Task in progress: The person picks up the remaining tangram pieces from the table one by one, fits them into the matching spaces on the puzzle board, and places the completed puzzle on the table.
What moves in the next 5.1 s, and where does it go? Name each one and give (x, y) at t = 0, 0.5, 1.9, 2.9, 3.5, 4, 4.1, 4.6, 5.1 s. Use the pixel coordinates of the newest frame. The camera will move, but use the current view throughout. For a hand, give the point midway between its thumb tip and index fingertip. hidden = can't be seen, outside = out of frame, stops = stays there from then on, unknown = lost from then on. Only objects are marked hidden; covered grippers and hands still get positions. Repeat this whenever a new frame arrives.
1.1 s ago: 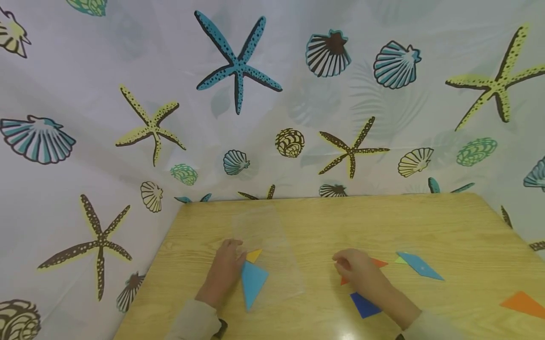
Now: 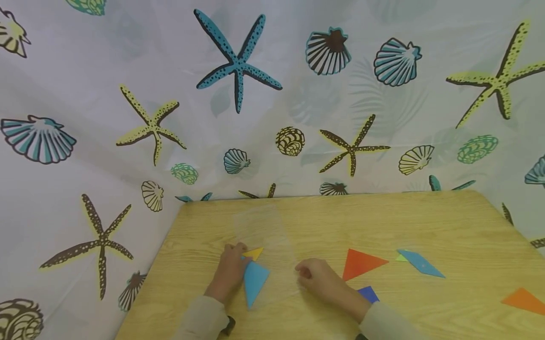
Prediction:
clear plastic tangram tray: (269, 258) (270, 258) (284, 255) (311, 254) (321, 254) stops
left hand: (252, 249) (252, 249) (267, 245) (293, 243) (303, 243) stops
right hand: (298, 269) (301, 266) (317, 278) (343, 282) (353, 280) (353, 274) (353, 275) (354, 276) (361, 259)

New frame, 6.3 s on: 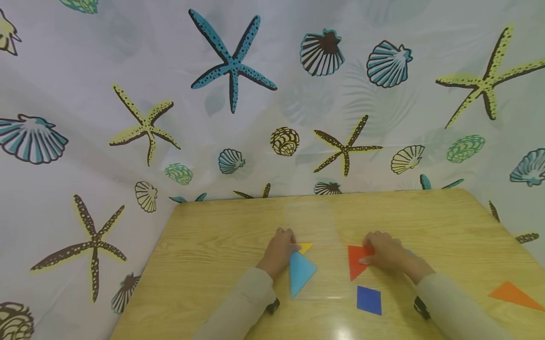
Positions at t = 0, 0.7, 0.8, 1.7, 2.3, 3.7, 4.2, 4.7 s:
large red triangle piece: (359, 259) (365, 270) (367, 271) (374, 276) (351, 284) (324, 288) (321, 288) (319, 287)
right hand: (358, 250) (369, 253) (370, 253) (378, 259) (358, 268) (334, 275) (329, 276) (329, 276)

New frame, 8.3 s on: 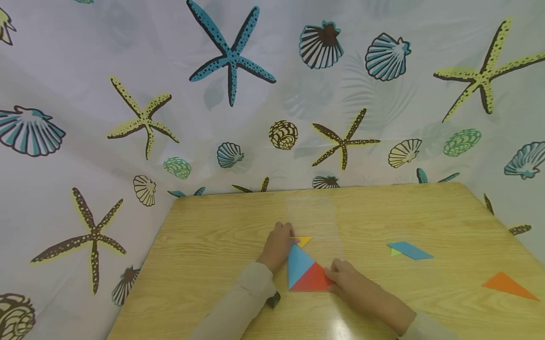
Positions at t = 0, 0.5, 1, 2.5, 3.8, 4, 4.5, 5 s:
blue parallelogram piece: (410, 250) (410, 250) (410, 250) (409, 249) (406, 250) (402, 252) (389, 255) (373, 259)
right hand: (324, 272) (325, 272) (331, 274) (402, 245) (398, 247) (395, 245) (383, 243) (368, 248)

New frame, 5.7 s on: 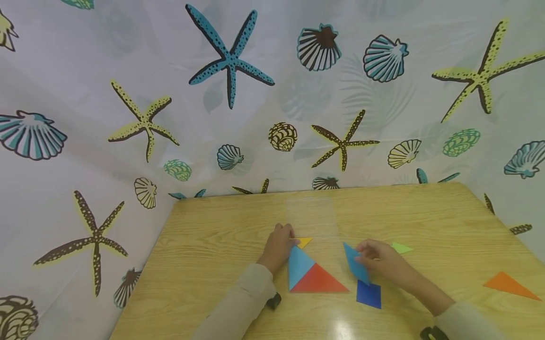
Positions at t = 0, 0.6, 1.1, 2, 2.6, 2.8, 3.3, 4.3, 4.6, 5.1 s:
blue parallelogram piece: (357, 263) (344, 266) (340, 266) stops
right hand: (353, 251) (342, 254) (340, 255) stops

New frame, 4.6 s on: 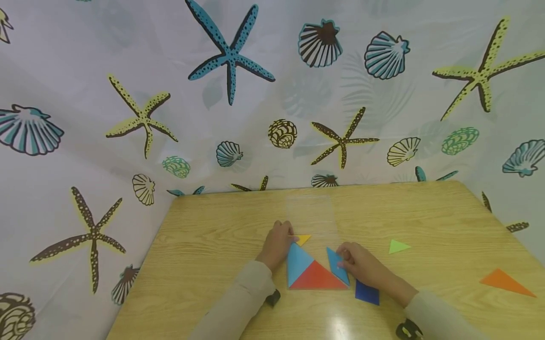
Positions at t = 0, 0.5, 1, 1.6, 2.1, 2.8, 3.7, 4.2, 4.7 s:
right hand: (336, 253) (335, 253) (331, 255) (331, 255) (334, 256) (334, 256) (344, 261) (363, 278) (364, 282)

